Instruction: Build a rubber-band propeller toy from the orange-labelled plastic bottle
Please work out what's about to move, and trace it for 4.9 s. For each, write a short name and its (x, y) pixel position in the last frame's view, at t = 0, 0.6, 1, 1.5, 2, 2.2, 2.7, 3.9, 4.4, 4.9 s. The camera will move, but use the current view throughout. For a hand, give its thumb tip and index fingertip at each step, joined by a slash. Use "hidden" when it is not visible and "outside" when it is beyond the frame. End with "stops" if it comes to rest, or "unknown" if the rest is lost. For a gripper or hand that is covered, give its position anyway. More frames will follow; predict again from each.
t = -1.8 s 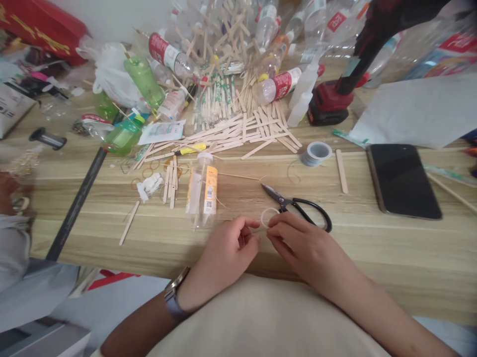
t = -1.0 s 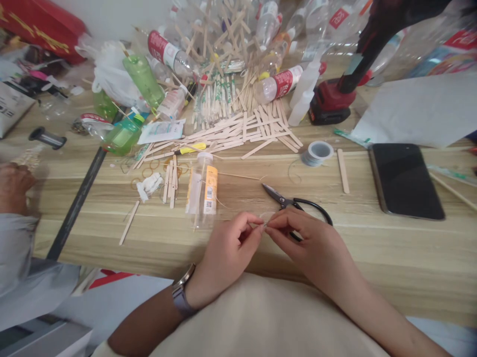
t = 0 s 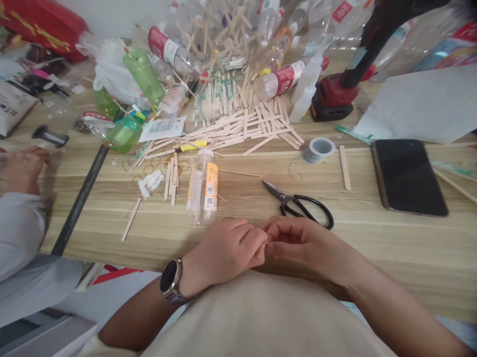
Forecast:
white plastic ring: hidden (265, 240) (263, 243) (270, 216) (269, 238) (265, 235) (270, 243) (268, 221) stops
cut rubber band strand: (267, 233) (263, 237) (263, 234) (275, 228) (269, 242) (272, 252) (271, 237) (265, 234) stops
left hand: (257, 239)/(256, 248) (259, 242)/(254, 251) (260, 232)/(257, 244) (252, 226)/(251, 238) (266, 240)/(261, 252) (273, 248)/(264, 257) (266, 239)/(260, 249) (260, 238)/(257, 243) stops
right hand: (265, 245)/(269, 253) (270, 232)/(264, 240) (274, 236)/(267, 237) (296, 215)/(297, 231) (287, 230)/(290, 245) (284, 243)/(282, 256) (283, 237)/(274, 240) (275, 233)/(271, 244) (274, 231)/(270, 240) (271, 233)/(269, 242)

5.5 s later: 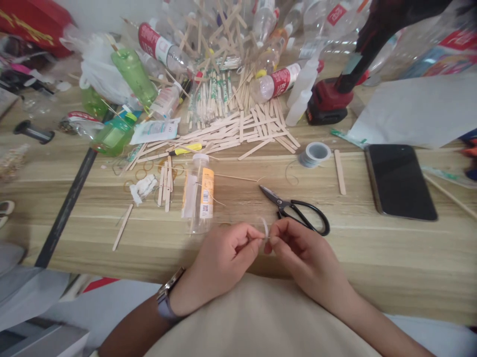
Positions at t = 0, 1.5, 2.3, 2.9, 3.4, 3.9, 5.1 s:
white plastic ring: (265, 230) (265, 240) (262, 230) (261, 224) (263, 234) (265, 244) (261, 228)
cut rubber band strand: (266, 238) (265, 240) (261, 233) (259, 228) (259, 233) hidden (260, 227)
left hand: (258, 240)/(263, 249) (257, 230)/(251, 245) (254, 235)/(259, 245) (257, 229)/(255, 239) (256, 231)/(252, 242) (255, 229)/(259, 232) (254, 223)/(252, 232)
right hand: (273, 238)/(272, 247) (278, 242)/(274, 251) (261, 230)/(265, 245) (263, 229)/(256, 230) (268, 232)/(262, 238) (266, 227)/(266, 240) (275, 227)/(272, 224)

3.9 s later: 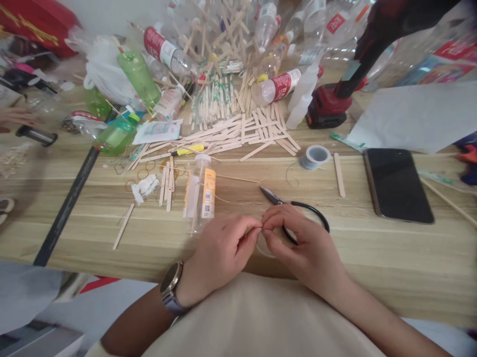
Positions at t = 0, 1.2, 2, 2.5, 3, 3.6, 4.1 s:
white plastic ring: (266, 244) (262, 228) (271, 237) (278, 244) (266, 253) (262, 235) (262, 236)
cut rubber band strand: hidden (261, 227) (262, 231) (266, 231) (265, 243) (263, 236) (260, 234)
left hand: (256, 229)/(260, 232) (255, 224)/(253, 232) (259, 230)/(259, 238) (258, 231)/(255, 237) (257, 239)/(257, 249) (254, 239)/(251, 245) (255, 231)/(253, 239)
right hand: (268, 227)/(268, 239) (276, 227)/(273, 224) (267, 232)/(265, 237) (286, 224)/(284, 232) (281, 237)/(281, 249) (277, 229)/(277, 236) (274, 235)/(266, 238)

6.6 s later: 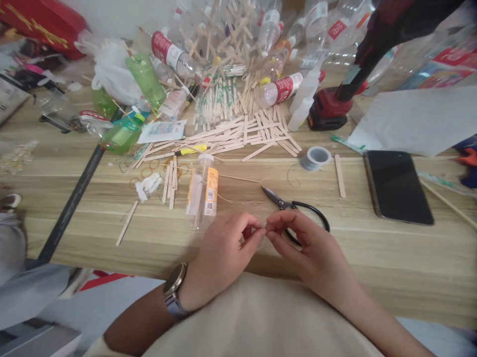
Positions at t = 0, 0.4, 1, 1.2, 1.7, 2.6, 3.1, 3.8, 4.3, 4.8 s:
white plastic ring: hidden hidden (265, 243) (265, 243) (265, 242) hidden hidden (255, 243) (257, 230) (254, 229)
right hand: (272, 231)/(268, 226) (269, 229)/(271, 227) (272, 225)/(273, 237) (271, 225)/(270, 233) (269, 228)/(267, 233) (270, 229)/(266, 235) (270, 228)/(263, 231) (263, 228)/(258, 232) (268, 223)/(264, 232) (269, 226)/(262, 227)

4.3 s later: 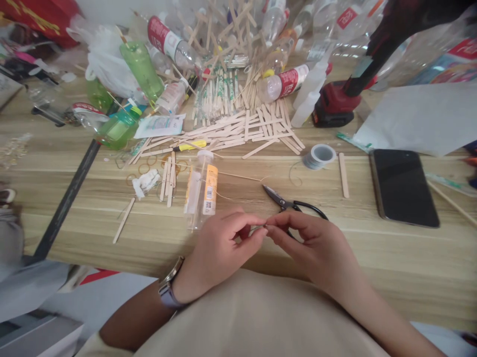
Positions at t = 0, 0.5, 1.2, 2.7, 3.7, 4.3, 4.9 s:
left hand: (261, 227)/(266, 226) (253, 227)/(256, 233) (259, 224)/(257, 235) (257, 223)/(253, 232) (248, 232)/(244, 251) (249, 229)/(243, 248) (257, 235)/(258, 255)
right hand: (269, 224)/(264, 233) (270, 228)/(262, 229) (273, 228)/(264, 230) (281, 230)/(279, 238) (272, 244)/(274, 255) (262, 243)/(260, 243) (265, 237)/(265, 249)

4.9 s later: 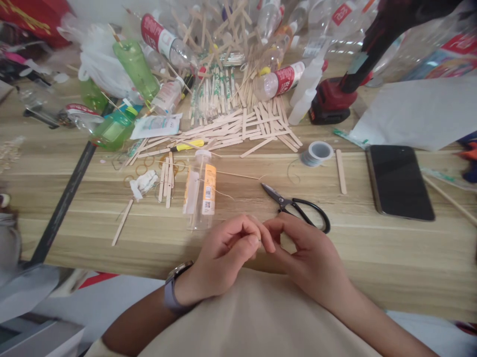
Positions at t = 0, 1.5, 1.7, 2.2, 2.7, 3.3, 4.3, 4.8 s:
orange-labelled plastic bottle: (200, 190) (200, 190) (200, 190) (201, 191) (210, 191) (220, 187) (244, 175) (244, 176)
white plastic ring: hidden (255, 231) (262, 217) (304, 163) (278, 144) stops
cut rubber band strand: hidden (264, 235) (256, 229) (293, 167) (288, 157) stops
yellow rubber band loop: hidden hidden hidden (226, 229) (226, 229) hidden (233, 227) (248, 238)
left hand: (257, 234)/(258, 253) (243, 233)/(244, 256) (237, 235)/(244, 243) (198, 197)/(184, 182) (216, 197)/(194, 174) (236, 205)/(197, 172) (227, 234)/(228, 241) (241, 239)/(243, 245)
right hand: (265, 236)/(265, 247) (268, 234)/(263, 235) (269, 227)/(267, 227) (301, 185)/(301, 178) (230, 237)/(234, 250) (225, 225)/(230, 243) (244, 208)/(249, 225) (247, 242)/(243, 239)

